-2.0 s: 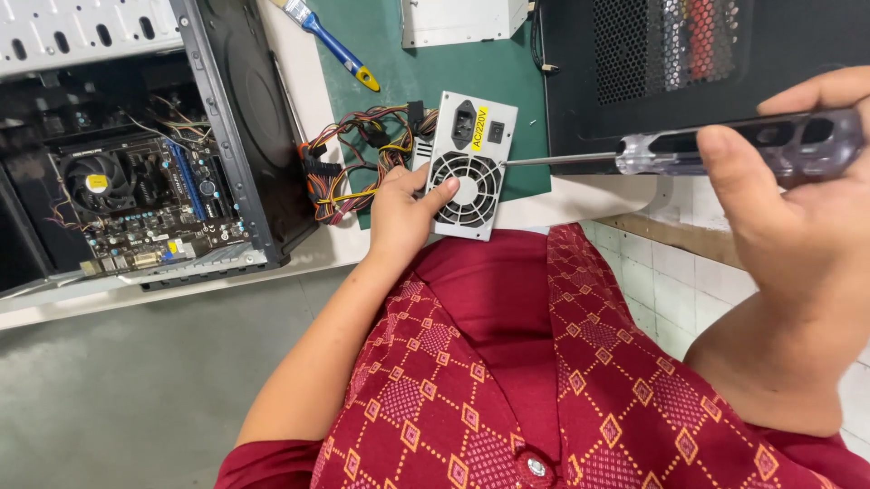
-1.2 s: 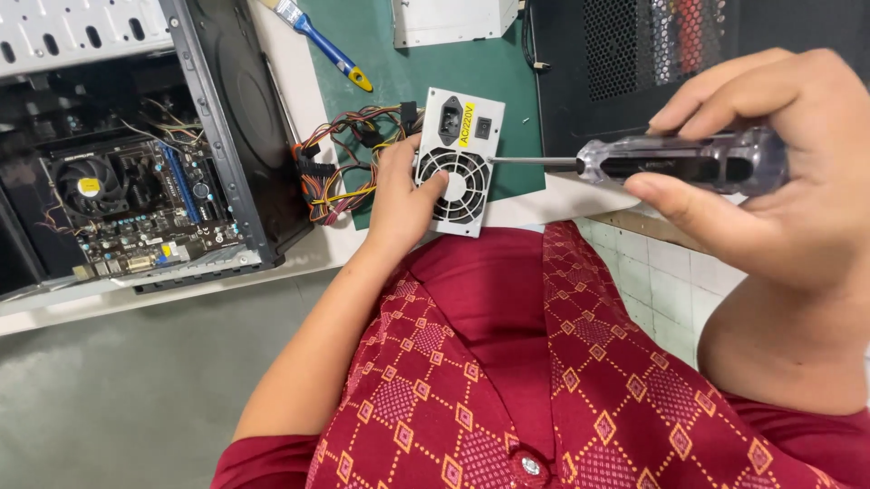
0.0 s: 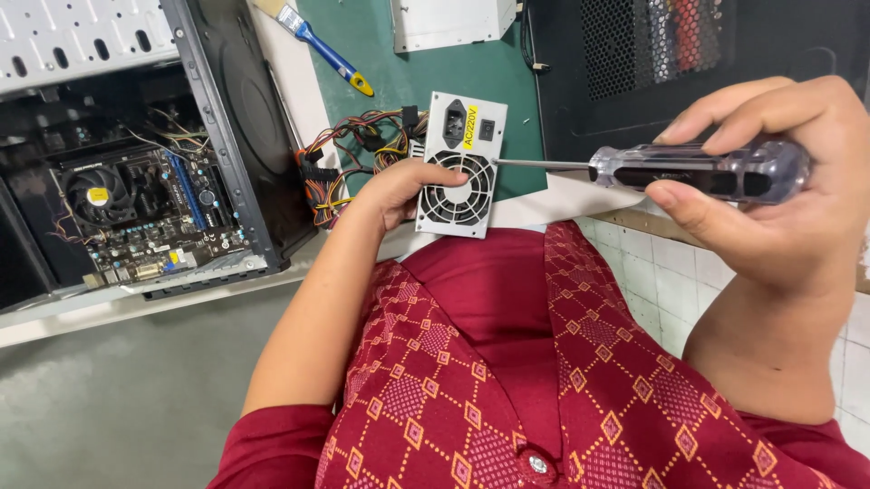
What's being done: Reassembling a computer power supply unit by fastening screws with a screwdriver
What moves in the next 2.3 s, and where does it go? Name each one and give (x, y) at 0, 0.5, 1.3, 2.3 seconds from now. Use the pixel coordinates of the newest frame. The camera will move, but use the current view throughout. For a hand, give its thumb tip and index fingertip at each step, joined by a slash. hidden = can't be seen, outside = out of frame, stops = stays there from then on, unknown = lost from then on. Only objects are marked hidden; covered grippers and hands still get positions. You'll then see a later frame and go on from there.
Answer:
screwdriver with clear and black handle: (646, 167) (643, 161) (643, 170) (631, 149)
right hand: (649, 188)/(732, 137) (650, 179)/(730, 122) (646, 197)/(683, 157) (697, 171)/(651, 120)

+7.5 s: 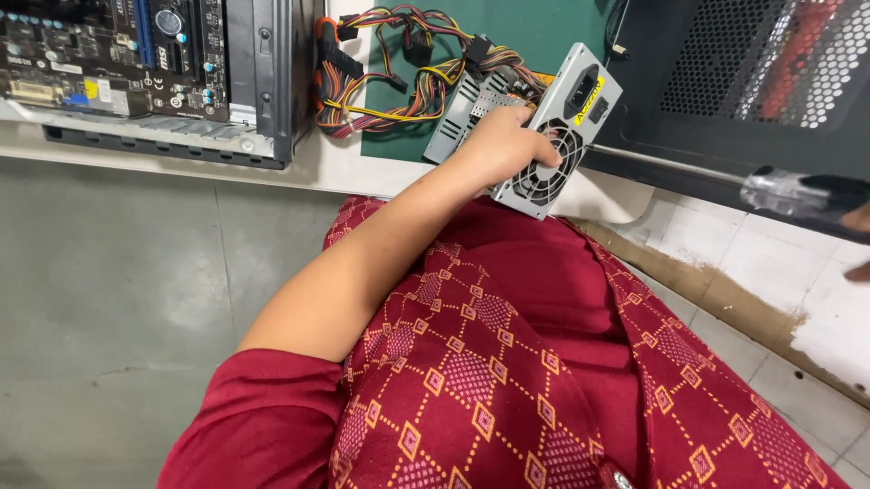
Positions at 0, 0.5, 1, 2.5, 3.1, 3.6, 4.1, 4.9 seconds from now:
screwdriver with clear and black handle: hidden hidden (784, 194) (594, 80) (583, 75) (579, 71) (580, 75) (610, 53)
left hand: (565, 165)/(544, 126) (563, 164)/(549, 130) (551, 161)/(550, 136) (559, 147)/(538, 119) (547, 147)/(538, 122) stops

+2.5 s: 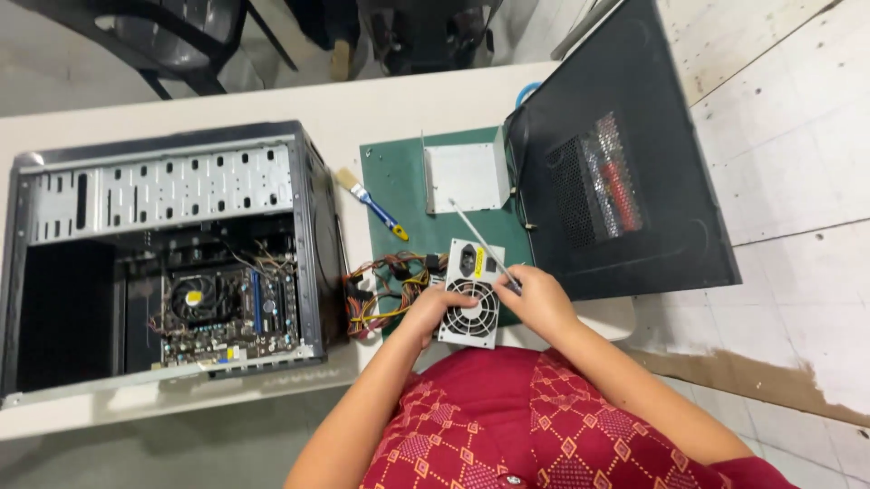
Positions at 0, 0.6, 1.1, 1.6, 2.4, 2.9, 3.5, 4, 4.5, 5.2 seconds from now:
screwdriver with clear and black handle: (495, 258) (488, 257) (484, 257) (487, 258) (491, 243) (473, 296) (441, 301) (436, 295) stops
left hand: (484, 303)/(476, 290) (481, 305)/(478, 292) (480, 305)/(477, 291) (481, 303)/(476, 288) (480, 305)/(477, 291) (477, 298)/(472, 291) (467, 303)/(467, 300) (456, 308)/(454, 288) (457, 312)/(453, 290) (455, 312)/(456, 295)
right hand: (497, 289)/(501, 285) (494, 291)/(504, 291) (498, 290)/(506, 291) (496, 289)/(508, 287) (503, 274)/(516, 274) (471, 327)/(467, 317) (456, 336)/(449, 320) stops

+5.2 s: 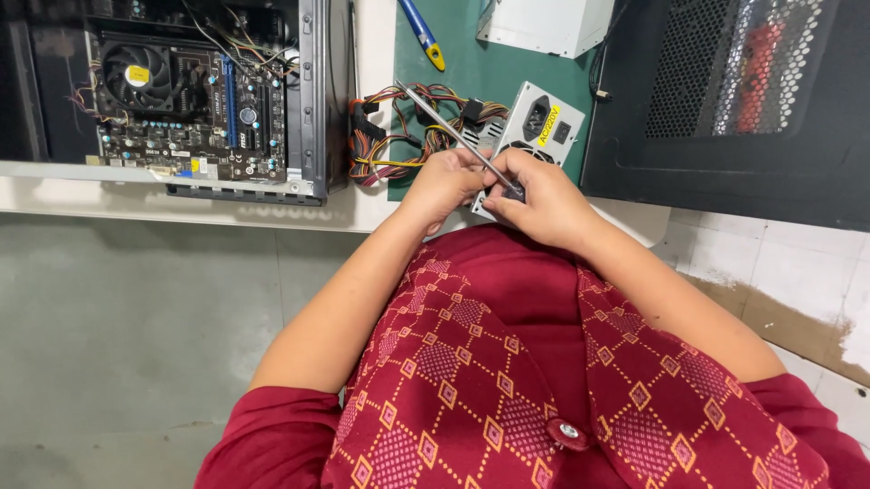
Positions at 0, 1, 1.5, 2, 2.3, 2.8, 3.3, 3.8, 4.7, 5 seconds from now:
screwdriver with clear and black handle: (473, 152) (473, 149) (650, 221) (665, 218) (649, 223) (638, 224) (607, 218) (581, 235) (597, 249) (590, 240)
right hand: (490, 204)/(486, 183) (490, 202)/(492, 181) (671, 253)/(644, 202) (689, 243)/(703, 210) (675, 244)/(696, 225) (664, 254)/(688, 230) (653, 230)/(651, 202) (630, 271)/(631, 252) (614, 294)/(637, 208) (660, 282)/(607, 262)

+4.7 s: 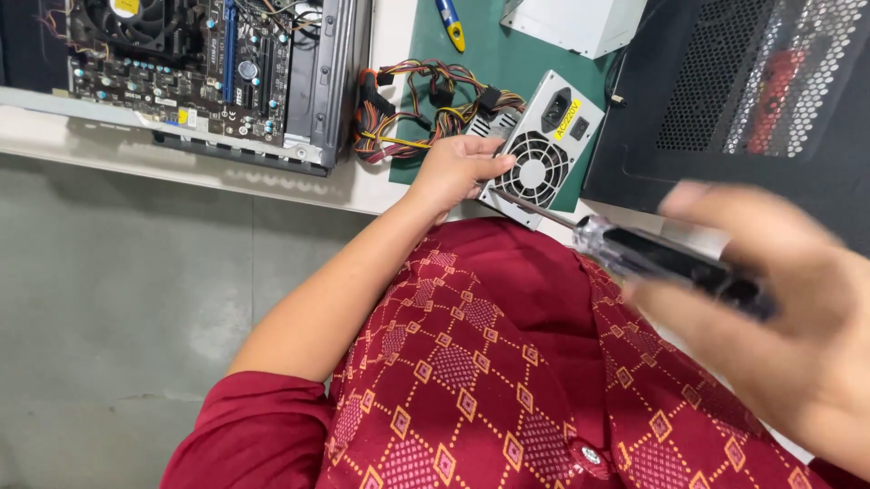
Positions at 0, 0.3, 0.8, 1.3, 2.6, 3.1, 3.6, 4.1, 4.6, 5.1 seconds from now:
screwdriver with clear and black handle: (625, 251) (631, 241) (628, 230) outside (577, 83) (606, 64) (583, 68) (563, 77) (689, 102) (670, 121)
grey power supply unit with cables: (536, 148) (537, 148) (535, 146) (541, 147) (571, 140) stops
left hand: (511, 161)/(505, 145) (514, 161)/(505, 145) (510, 158)/(505, 146) (508, 157)/(499, 144) (521, 147)/(512, 111) (507, 167)/(496, 127) (510, 168)/(500, 125) (529, 155)/(529, 111) (525, 150)/(536, 114) (588, 176)/(599, 153)
right hand: (641, 298)/(669, 214) (699, 290)/(649, 264) (657, 274)/(675, 230) outside (563, 138)/(577, 134) (580, 125)/(593, 114) (577, 126)/(586, 119) (563, 127)/(573, 124) (622, 122)/(630, 119) (582, 167)/(589, 162)

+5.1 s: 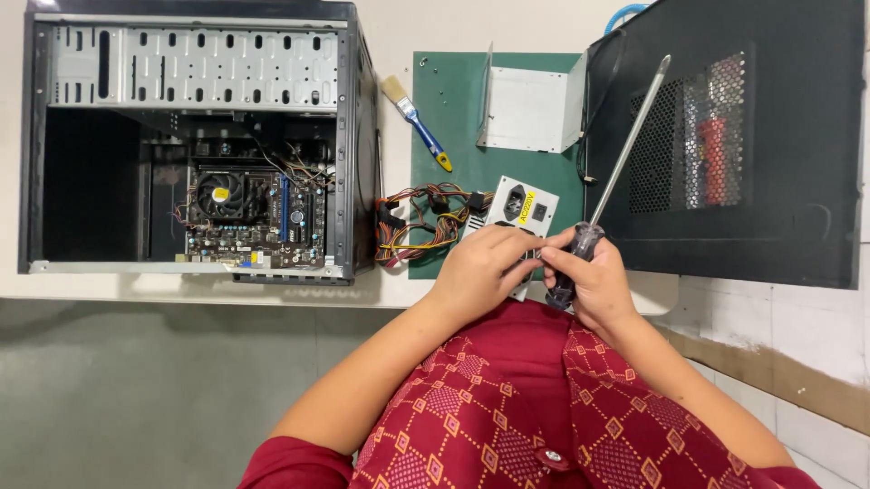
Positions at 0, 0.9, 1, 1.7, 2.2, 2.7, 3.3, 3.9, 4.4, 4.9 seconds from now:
screwdriver with clear and black handle: (602, 204) (545, 245) (552, 246) (560, 257) (563, 265) (575, 250) (699, 253) (700, 258) (700, 261) (689, 258)
small metal screw: (538, 250) (464, 182) (462, 182) (455, 192) (464, 197) (435, 184) (542, 215) (559, 236) (559, 241) (552, 237)
left hand: (539, 260)/(542, 241) (458, 193)/(459, 181) (453, 191)/(454, 179) (450, 192)/(455, 181) (459, 198)/(465, 185) (428, 184)/(428, 176) (486, 226)/(487, 202) (506, 249)/(494, 246) (497, 248)/(490, 240) (500, 247)/(495, 234)
right hand: (542, 251)/(549, 246) (563, 284)/(566, 263) (574, 285)/(574, 262) (584, 293)/(587, 264) (580, 297)/(583, 268) (624, 301)/(627, 259) (794, 261)/(824, 250) (777, 249)/(802, 246) (778, 251)/(801, 248) (762, 247)/(791, 244)

